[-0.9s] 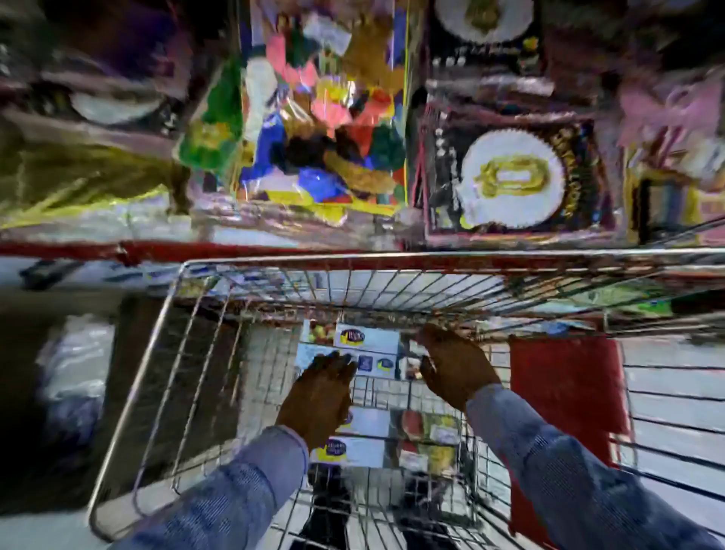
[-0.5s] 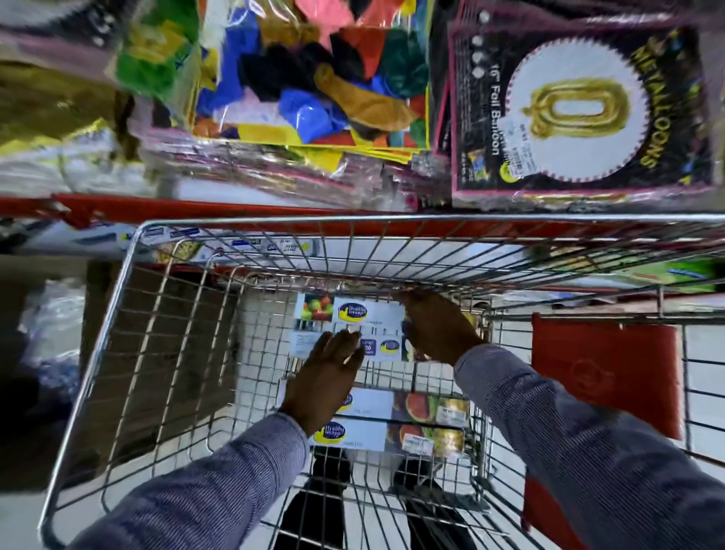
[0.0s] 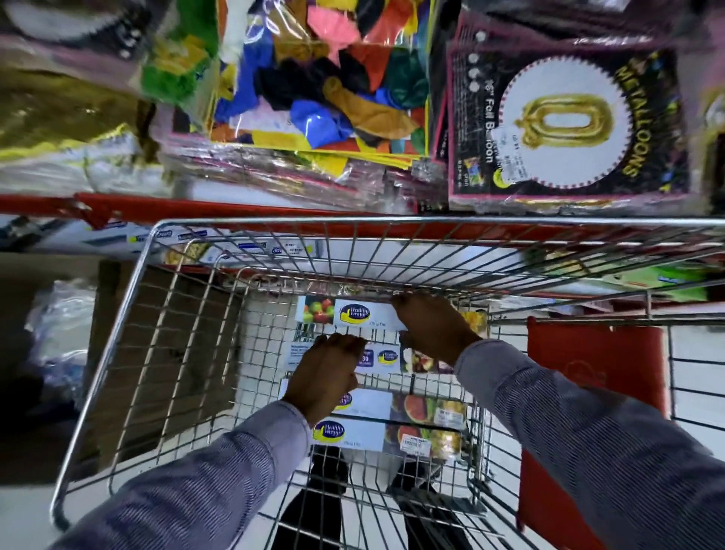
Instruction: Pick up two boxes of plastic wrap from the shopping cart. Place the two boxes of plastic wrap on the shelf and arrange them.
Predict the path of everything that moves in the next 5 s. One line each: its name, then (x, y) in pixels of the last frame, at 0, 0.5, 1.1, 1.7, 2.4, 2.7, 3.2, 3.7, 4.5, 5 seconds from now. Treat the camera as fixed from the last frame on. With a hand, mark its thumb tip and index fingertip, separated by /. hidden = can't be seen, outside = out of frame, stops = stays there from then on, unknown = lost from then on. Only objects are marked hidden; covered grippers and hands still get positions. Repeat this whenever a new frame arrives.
light blue plastic wrap box: (389, 316) (411, 246) hidden hidden hidden hidden hidden hidden hidden hidden
light blue plastic wrap box with purple label: (379, 357) (409, 420) hidden hidden hidden hidden hidden hidden hidden hidden
left hand: (345, 371)/(359, 336) outside/(338, 371) unknown
right hand: (406, 332)/(399, 301) (460, 321)/(460, 211) unknown

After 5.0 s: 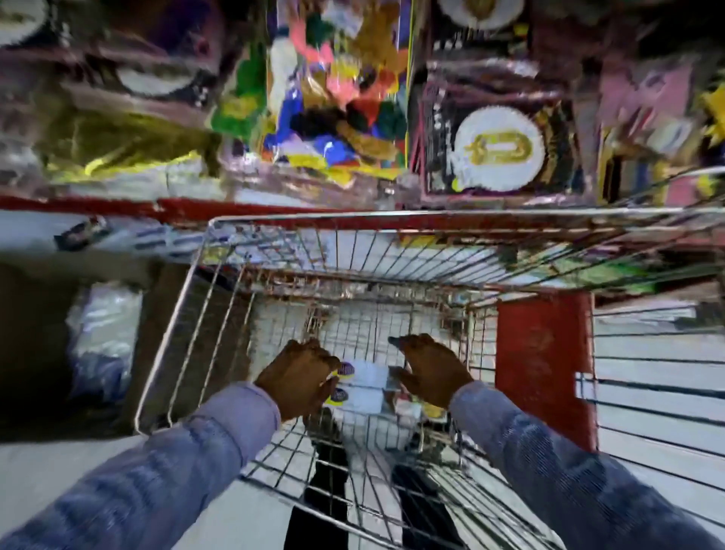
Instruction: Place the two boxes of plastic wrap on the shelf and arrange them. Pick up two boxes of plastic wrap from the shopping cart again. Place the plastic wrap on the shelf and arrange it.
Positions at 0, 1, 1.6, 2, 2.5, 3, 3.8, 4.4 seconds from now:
light blue plastic wrap box: (374, 375) (386, 343) hidden hidden hidden hidden hidden hidden
light blue plastic wrap box: (372, 400) (363, 396) (393, 234) hidden hidden hidden hidden outside
left hand: (336, 380)/(338, 376) (355, 395)/(357, 384) (367, 274)/(387, 151) unknown
right hand: (396, 366)/(393, 334) (395, 354)/(391, 324) outside unknown

